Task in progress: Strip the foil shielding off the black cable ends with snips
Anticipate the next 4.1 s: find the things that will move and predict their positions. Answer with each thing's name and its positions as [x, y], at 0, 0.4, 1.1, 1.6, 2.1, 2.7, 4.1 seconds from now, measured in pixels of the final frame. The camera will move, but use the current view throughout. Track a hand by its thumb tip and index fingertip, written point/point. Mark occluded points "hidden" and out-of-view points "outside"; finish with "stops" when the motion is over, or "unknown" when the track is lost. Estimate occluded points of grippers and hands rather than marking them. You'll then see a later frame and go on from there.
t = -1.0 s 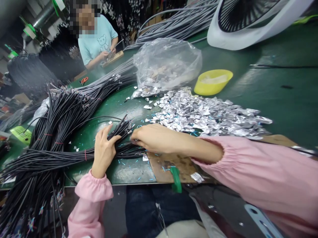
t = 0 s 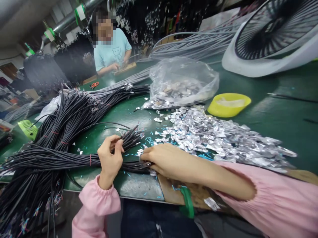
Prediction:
black thread snips: [148, 147] [150, 146] hidden hidden [151, 146] [142, 143] [149, 143]
black cable with coloured inner wires: [117, 145] [122, 148] [124, 148] [126, 149] [125, 152] [121, 151] [125, 148]
left hand: [121, 140]/[121, 137] [126, 147]/[129, 145] [127, 147]/[129, 147] [128, 147]/[131, 147] [125, 145]/[131, 158] [126, 149]/[123, 156] [128, 146]/[131, 147]
right hand: [151, 160]/[146, 164] [140, 143]/[128, 140] [140, 142]/[137, 138] [143, 147]/[134, 146] [143, 141]/[132, 143] [130, 147]/[132, 153] [134, 141]/[133, 144]

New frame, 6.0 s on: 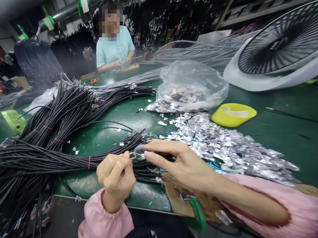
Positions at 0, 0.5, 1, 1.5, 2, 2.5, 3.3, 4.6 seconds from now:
black thread snips: [165, 156] [165, 156] [165, 157] [160, 143] [153, 143] [165, 142] [165, 142] [161, 151]
left hand: [125, 152]/[133, 159] [126, 152]/[133, 159] [128, 150]/[133, 161] [137, 154]/[138, 157] [133, 150]/[137, 156] [132, 151]/[136, 163] [134, 150]/[137, 156] [137, 152]/[137, 151]
right hand: [142, 152]/[134, 157] [142, 151]/[135, 157] [144, 150]/[136, 152] [137, 148]/[148, 154] [140, 150]/[145, 153] [147, 137]/[153, 145] [145, 139]/[150, 148] [148, 147]/[144, 151]

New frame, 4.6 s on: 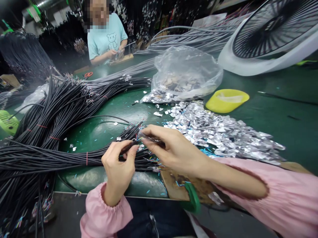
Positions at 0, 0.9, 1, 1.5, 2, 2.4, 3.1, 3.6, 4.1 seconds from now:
black thread snips: [157, 141] [164, 144] [164, 143] [161, 141] [159, 142] [151, 132] [164, 141] [164, 145] [157, 138]
black cable with coloured inner wires: [130, 145] [130, 151] [130, 152] [130, 150] [131, 150] [131, 153] [129, 151] [134, 151] [137, 153]
left hand: [134, 145]/[133, 144] [130, 148]/[136, 157] [131, 148]/[136, 156] [131, 148]/[136, 154] [133, 148]/[136, 155] [134, 151]/[138, 157] [131, 149]/[136, 157] [138, 149]/[138, 151] [140, 156]/[143, 159]
right hand: [144, 139]/[140, 143] [146, 141]/[140, 147] [147, 142]/[142, 147] [147, 143]/[149, 151] [147, 142]/[152, 151] [138, 151]/[146, 149] [144, 143]/[136, 144] [149, 140]/[139, 144] [143, 149]/[138, 149]

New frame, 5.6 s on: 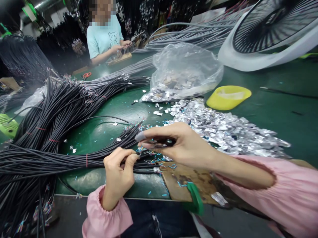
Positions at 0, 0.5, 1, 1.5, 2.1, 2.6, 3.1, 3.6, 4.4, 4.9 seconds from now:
black thread snips: [164, 141] [160, 141] [146, 133] [146, 131] [149, 132] [152, 130] [163, 138] [155, 145] [155, 139] [155, 139]
black cable with coloured inner wires: [131, 154] [130, 154] [125, 149] [126, 143] [123, 144] [126, 140] [132, 142] [131, 140] [124, 141] [126, 141]
left hand: [133, 153]/[138, 158] [132, 152]/[137, 159] [132, 151]/[130, 146] [129, 149]/[134, 139] [127, 145]/[128, 142] [133, 140]/[128, 144] [137, 143]/[136, 144] [133, 142]/[135, 137] [128, 141]/[131, 139] [128, 141]/[131, 138]
right hand: [143, 145]/[135, 142] [140, 144]/[131, 143] [136, 150]/[128, 141] [133, 145]/[128, 137] [136, 140]/[129, 136] [137, 133]/[131, 132] [145, 139]/[137, 133] [149, 138]/[134, 137] [137, 135]/[130, 138] [135, 135]/[130, 143]

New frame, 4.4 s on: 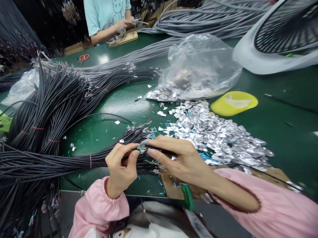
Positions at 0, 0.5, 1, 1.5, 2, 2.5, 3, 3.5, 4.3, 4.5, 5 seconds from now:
black thread snips: [166, 153] [166, 153] [166, 153] [167, 152] [166, 152] [168, 154] [168, 150] [167, 146] [169, 151] [169, 153] [170, 154]
left hand: [136, 150]/[139, 147] [136, 150]/[139, 146] [136, 149]/[140, 146] [136, 148]/[134, 150] [135, 148]/[134, 148] [136, 148]/[137, 159] [140, 153]/[142, 163] [141, 153]/[142, 152] [137, 150]/[138, 147] stops
right hand: [147, 148]/[138, 148] [146, 148]/[138, 151] [145, 148]/[138, 150] [146, 146]/[140, 147] [146, 145]/[140, 146] [145, 149]/[140, 152] [149, 149]/[154, 157] [148, 146]/[157, 155] [151, 145]/[141, 143] [149, 147]/[140, 150] [148, 148]/[140, 152]

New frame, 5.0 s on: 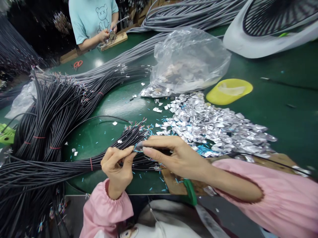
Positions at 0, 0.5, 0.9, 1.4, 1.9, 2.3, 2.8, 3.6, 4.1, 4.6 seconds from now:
black thread snips: [163, 151] [163, 151] [163, 152] [163, 146] [151, 135] [148, 137] [168, 128] [175, 117] [172, 123] [148, 154]
black cable with coloured inner wires: [131, 151] [131, 151] [130, 151] [126, 155] [132, 149] [132, 146] [127, 149] [129, 151] stops
left hand: [133, 151]/[134, 148] [133, 151]/[134, 148] [131, 149]/[132, 150] [128, 150]/[130, 163] [136, 147]/[135, 151] [132, 144]/[134, 155] [128, 144]/[130, 157] [128, 144]/[130, 160] stops
right hand: [141, 147]/[136, 152] [141, 147]/[135, 151] [142, 145]/[136, 147] [137, 145]/[135, 145] [136, 141]/[142, 146] [140, 139]/[141, 143] [148, 123]/[150, 127] [153, 123]/[152, 128] [151, 127]/[150, 132] [159, 144]/[136, 140]

